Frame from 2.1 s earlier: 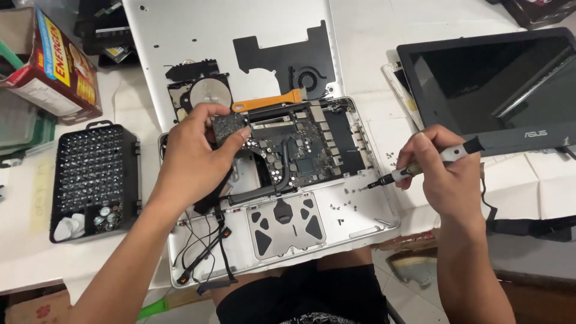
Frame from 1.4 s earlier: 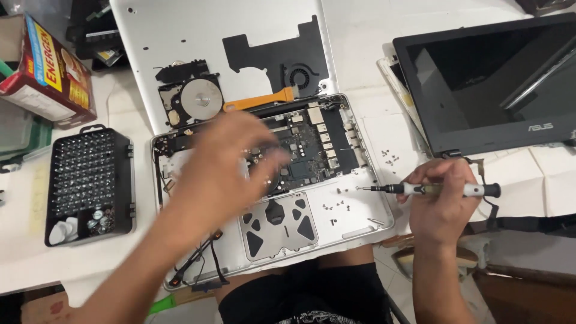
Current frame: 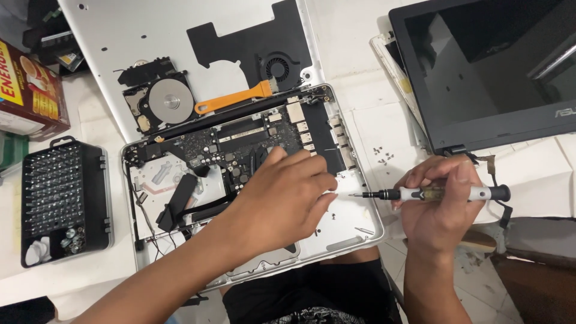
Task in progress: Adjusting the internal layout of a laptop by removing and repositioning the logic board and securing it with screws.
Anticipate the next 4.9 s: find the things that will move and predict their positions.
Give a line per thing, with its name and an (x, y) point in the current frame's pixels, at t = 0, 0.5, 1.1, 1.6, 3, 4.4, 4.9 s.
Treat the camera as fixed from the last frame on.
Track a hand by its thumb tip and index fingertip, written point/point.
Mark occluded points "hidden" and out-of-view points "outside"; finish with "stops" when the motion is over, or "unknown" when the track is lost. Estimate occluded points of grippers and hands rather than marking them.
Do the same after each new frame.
black and silver precision screwdriver: (430, 193) (436, 198) (438, 199) (437, 200) (439, 199) (435, 246) (428, 266)
tiny screw: hidden hidden hidden hidden hidden (336, 208) (317, 236)
left hand: (331, 199)/(330, 193) (332, 199)/(320, 201) (306, 193)/(313, 199) (308, 201)/(312, 207) (311, 207)/(316, 202) (328, 199)/(331, 206) (309, 228)/(311, 232)
right hand: (461, 165)/(432, 179) (465, 169)/(437, 181) (461, 174)/(442, 182) (461, 176)/(440, 181) (465, 173)/(442, 181) (460, 240)/(440, 242) (450, 263)/(433, 257)

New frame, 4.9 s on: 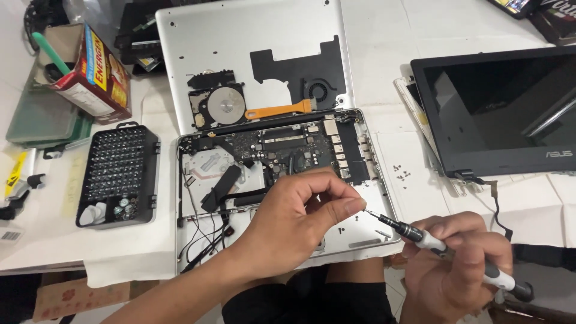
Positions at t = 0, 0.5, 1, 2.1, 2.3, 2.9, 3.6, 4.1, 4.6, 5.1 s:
black and silver precision screwdriver: (450, 253) (436, 234) (424, 163) (329, 118) (328, 117) (328, 120) (326, 123) (319, 126) (324, 135) (315, 139)
tiny screw: (365, 211) (355, 205) (340, 180) hidden hidden hidden hidden hidden hidden hidden
left hand: (361, 202)/(358, 210) (347, 207)/(357, 202) (292, 160)/(298, 146) (299, 210)/(297, 145) (297, 205)/(296, 147) (298, 207)/(293, 147) (299, 220)/(298, 148) (298, 210)/(304, 160) (295, 206)/(305, 165) (294, 208)/(303, 166)
right hand: (470, 247)/(453, 248) (465, 223)/(438, 226) (428, 142)/(440, 141) (309, 146)/(316, 105) (308, 143)/(318, 102) (310, 145)/(323, 110) (302, 151)/(321, 113) (325, 148)/(313, 94) (327, 168)/(324, 104) (330, 155)/(312, 110)

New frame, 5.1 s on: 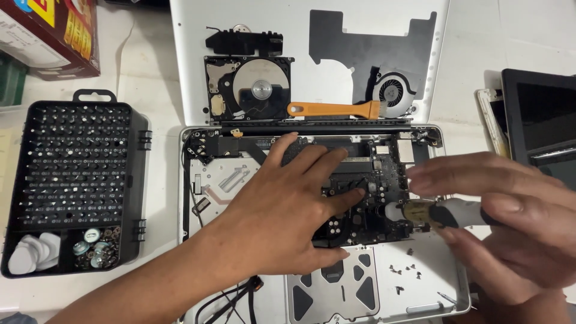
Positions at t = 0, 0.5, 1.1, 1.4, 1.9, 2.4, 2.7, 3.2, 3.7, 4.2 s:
black and silver precision screwdriver: (443, 213) (444, 211) (440, 214) (438, 210) (436, 217) (434, 222) (437, 220) (434, 208) (433, 212) (436, 222)
right hand: (442, 227)/(492, 192) (415, 225)/(490, 194) (398, 237)/(481, 188) (406, 225)/(480, 184) (429, 229)/(470, 199) (398, 238)/(471, 210) (409, 237)/(479, 210) (423, 222)/(473, 190) (421, 221)/(469, 199) (402, 242)/(462, 212)

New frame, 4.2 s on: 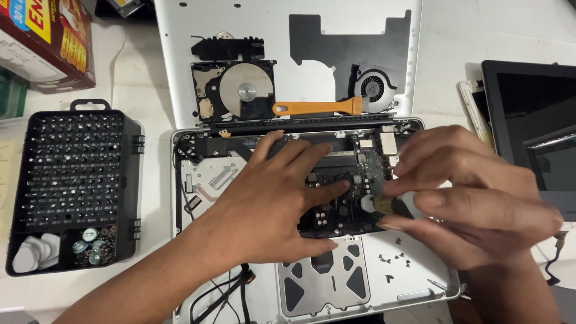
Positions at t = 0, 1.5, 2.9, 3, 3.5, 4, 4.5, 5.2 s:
black and silver precision screwdriver: (402, 204) (403, 205) (391, 194) (391, 196) (387, 188) (395, 204) (391, 204) (396, 200)
right hand: (376, 227)/(421, 192) (390, 219)/(418, 202) (376, 203)/(398, 177) (380, 204)/(393, 177) (361, 200)/(385, 166) (391, 208)/(400, 191) (375, 198)/(392, 184) (380, 197)/(394, 178)

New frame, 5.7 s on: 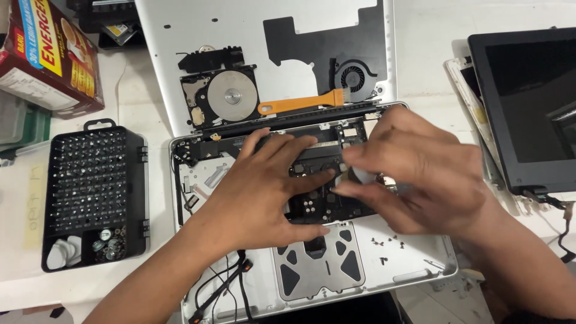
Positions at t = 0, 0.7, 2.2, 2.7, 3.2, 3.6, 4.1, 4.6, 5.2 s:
black and silver precision screwdriver: (358, 176) (344, 197) (342, 186) (345, 182) (356, 168) (365, 177) (350, 189) (360, 167) hidden
right hand: (336, 187)/(353, 151) (339, 189)/(341, 179) (344, 188)/(332, 172) (343, 179)/(338, 164) (334, 178)/(347, 144) (368, 176)/(363, 156) (372, 176)/(358, 179) (344, 183)/(356, 144) (387, 174)/(372, 196)

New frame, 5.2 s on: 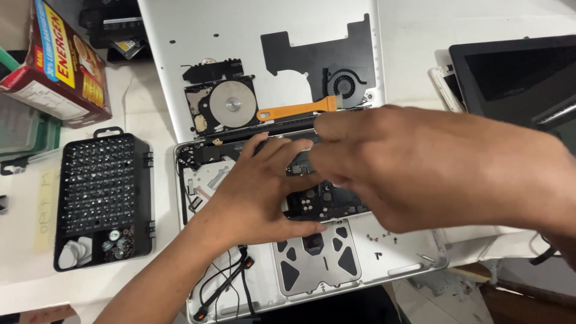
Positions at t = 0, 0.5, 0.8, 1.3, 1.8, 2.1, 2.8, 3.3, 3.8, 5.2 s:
black and silver precision screwdriver: hidden hidden hidden hidden (340, 185) (338, 171) (349, 175) (356, 178) (362, 168) (468, 204)
left hand: (324, 229)/(322, 184) (324, 228)/(325, 185) (324, 229)/(324, 188) (323, 232)/(318, 188) (321, 230)/(327, 181) (322, 231)/(329, 179) (323, 230)/(324, 184) (321, 231)/(329, 180) (322, 232)/(327, 178) (333, 229)/(319, 136)
right hand: (376, 168)/(363, 188) (334, 168)/(351, 173) (327, 174)/(352, 173) (318, 172)/(371, 173) (362, 182)/(368, 197) (339, 183)/(358, 181) (329, 172)/(360, 163) (366, 179)/(360, 190) (347, 176)/(363, 175) (494, 184)/(481, 198)

